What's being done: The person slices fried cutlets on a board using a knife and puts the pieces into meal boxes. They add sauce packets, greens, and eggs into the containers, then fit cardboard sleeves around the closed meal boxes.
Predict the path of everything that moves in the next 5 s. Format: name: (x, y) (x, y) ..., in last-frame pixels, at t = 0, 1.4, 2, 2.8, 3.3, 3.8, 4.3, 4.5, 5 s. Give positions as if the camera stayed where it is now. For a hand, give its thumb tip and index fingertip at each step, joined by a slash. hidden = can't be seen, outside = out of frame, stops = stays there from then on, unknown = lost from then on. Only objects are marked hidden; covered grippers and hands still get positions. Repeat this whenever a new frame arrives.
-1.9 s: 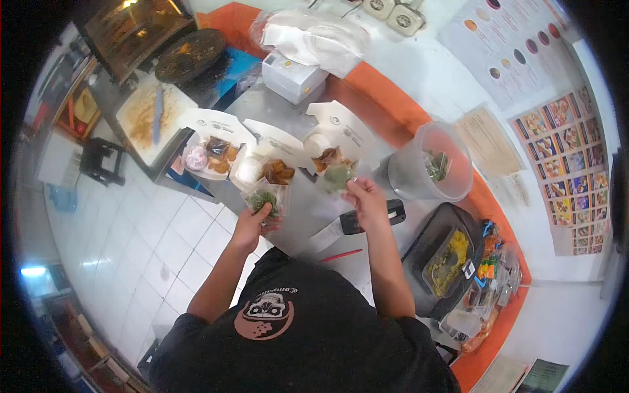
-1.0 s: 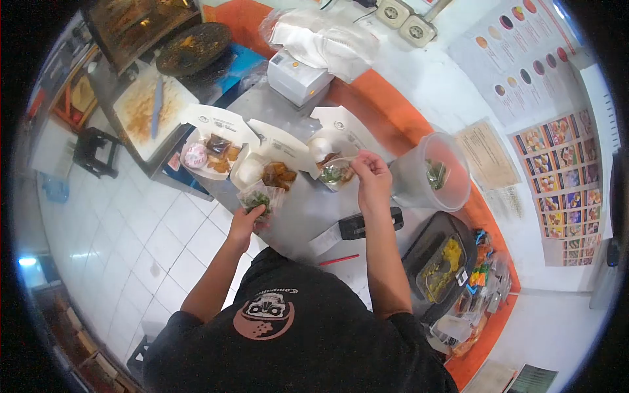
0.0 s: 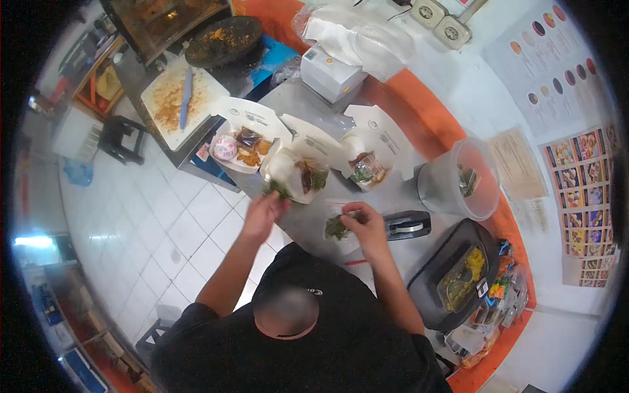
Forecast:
black mesh food cover: (454, 273) (471, 265) (491, 271) (524, 234) stops
small metal scoop: hidden (474, 279) (474, 279) (473, 274) (472, 266) (484, 254) (471, 253) (477, 258) (482, 269)
left hand: (275, 192)/(279, 187) (382, 236)/(394, 224) (415, 287)/(426, 279) (415, 288)/(425, 282) (432, 291)/(439, 285) (455, 282)/(459, 269) (451, 281)/(457, 267) (452, 281)/(457, 269) (454, 287)/(456, 268)
right hand: (343, 219)/(343, 211) (440, 310)/(441, 297) (473, 312)/(468, 305) (464, 280)/(462, 284) (467, 277)/(467, 277) (477, 262)/(478, 262) (465, 257)/(465, 259) (475, 261)/(471, 267) (481, 277)/(478, 279)

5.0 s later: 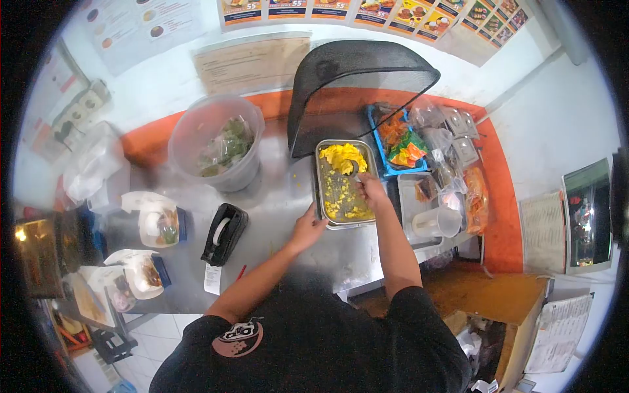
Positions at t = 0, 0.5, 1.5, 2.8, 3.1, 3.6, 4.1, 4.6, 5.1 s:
small metal scoop: (348, 168) (326, 162) (259, 217) (339, 175) (332, 161) (330, 164) (347, 160) (339, 180) (335, 209)
left hand: (327, 222)/(314, 202) (327, 214)/(316, 193) (245, 279)/(248, 272) (282, 270)/(287, 260) (329, 219)/(321, 203) (327, 215)/(319, 201) (330, 214)/(322, 196) (331, 214)/(325, 199) (328, 214)/(328, 201)
right hand: (359, 174)/(358, 178) (331, 166)/(336, 167) (279, 213)/(278, 216) (340, 186)/(343, 187) (333, 175)/(337, 174) (333, 173)/(337, 175) (349, 172)/(353, 171) (344, 186)/(349, 189) (341, 215)/(345, 217)

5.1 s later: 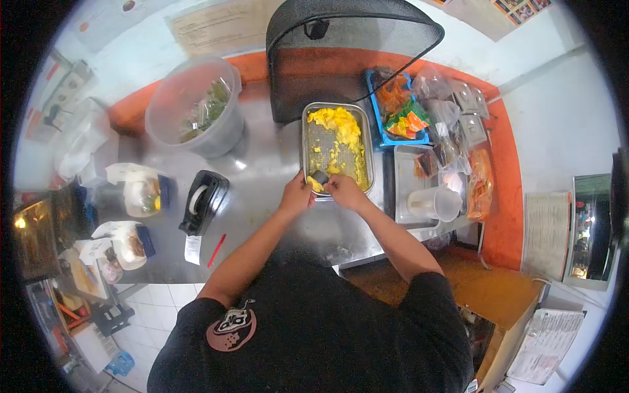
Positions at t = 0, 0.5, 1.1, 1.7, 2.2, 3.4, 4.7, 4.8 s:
small metal scoop: (319, 179) (320, 178) (334, 165) (281, 176) (130, 247) (344, 136) (332, 174) (328, 177)
left hand: (311, 183)/(312, 169) (312, 181)/(312, 177) (301, 189)/(292, 175) (263, 294)/(277, 280) (158, 285)/(161, 279) (272, 233)/(278, 225) (309, 181)/(309, 169) (308, 181)/(309, 170)
right hand: (325, 186)/(330, 188) (333, 178)/(337, 184) (353, 170)/(355, 176) (302, 178)/(304, 181) (135, 246)/(141, 246) (341, 148)/(345, 148) (338, 181)/(340, 183) (333, 186)/(335, 188)

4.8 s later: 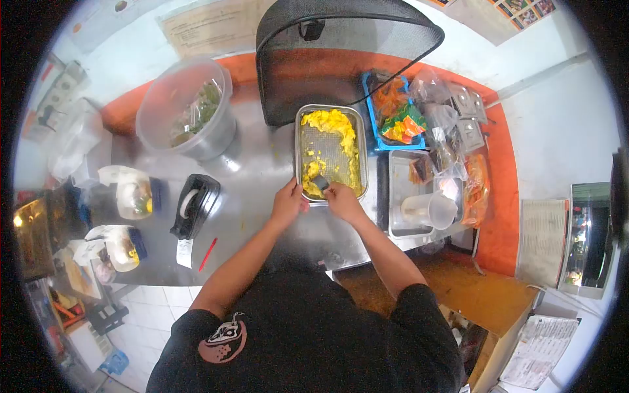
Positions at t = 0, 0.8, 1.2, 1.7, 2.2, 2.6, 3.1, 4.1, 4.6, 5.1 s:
small metal scoop: (320, 183) (315, 183) (320, 163) (311, 184) (331, 166) (309, 169) (125, 256) (118, 216) hidden hidden
left hand: (300, 186)/(301, 175) (300, 185)/(304, 177) (301, 187)/(305, 179) (306, 183)/(303, 190) (290, 183)/(285, 178) (259, 297)/(270, 290) (154, 308)/(159, 300) (101, 278)/(101, 278) (90, 258)/(82, 251) (91, 256)/(90, 253)
right hand: (325, 192)/(328, 194) (330, 181)/(329, 186) (325, 173)/(327, 176) (324, 186)/(325, 191) (346, 177)/(343, 180) (329, 181)/(326, 183) (134, 258)/(135, 262) (125, 233)/(127, 235) (239, 199)/(252, 191) (128, 235)/(127, 231)

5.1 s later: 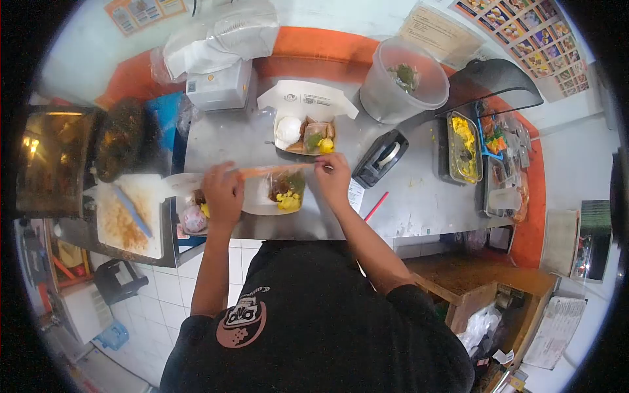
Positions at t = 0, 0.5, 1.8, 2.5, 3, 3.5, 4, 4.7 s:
orange Mang Katsu meal box: (273, 189) (289, 184) (289, 194) (287, 198) (288, 198) (289, 199) (297, 193) (303, 191)
left hand: (237, 180)/(237, 174) (264, 193)/(257, 183) (259, 207)/(253, 202) (266, 218)/(259, 191) (271, 221)/(262, 194) (273, 223)/(277, 206) (291, 218)/(291, 188) (300, 211)/(306, 186)
right hand: (319, 164)/(320, 159) (319, 192)/(322, 185) (314, 195)/(321, 193) (310, 221)/(314, 191) (311, 220)/(312, 195) (314, 222)/(310, 204) (322, 206)/(320, 193) (387, 177)/(390, 179)

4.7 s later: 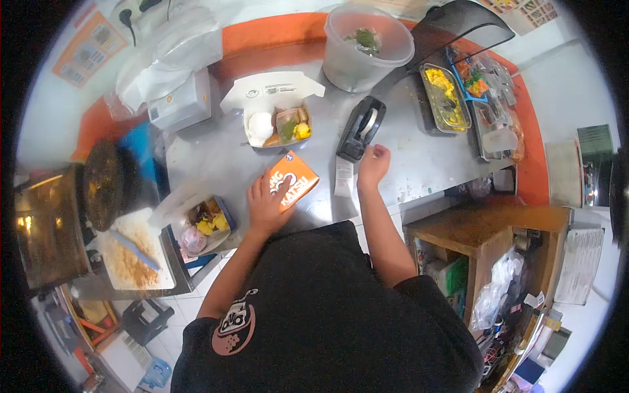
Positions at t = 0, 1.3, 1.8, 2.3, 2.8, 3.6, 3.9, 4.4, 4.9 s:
orange Mang Katsu meal box: (290, 183) (292, 176) (280, 181) (276, 193) stops
orange Mang Katsu meal box: (277, 118) (277, 118) (277, 118) (276, 117) (280, 127) (284, 133) (284, 134) (286, 133) (290, 128)
left hand: (291, 204)/(289, 178) (297, 200)/(268, 165) (285, 201)/(256, 168) (241, 107)/(222, 85) (252, 134)/(249, 132) (258, 147)/(252, 123) (270, 157)/(255, 128) (267, 153)/(259, 132) (279, 147)/(279, 123)
right hand: (371, 146)/(375, 147) (292, 189)/(305, 186) (291, 194)/(311, 186) (306, 90)/(312, 76) (306, 118)/(309, 115) (310, 142)/(306, 114) (306, 150)/(307, 117) (307, 147)/(309, 126) (312, 138)/(306, 125)

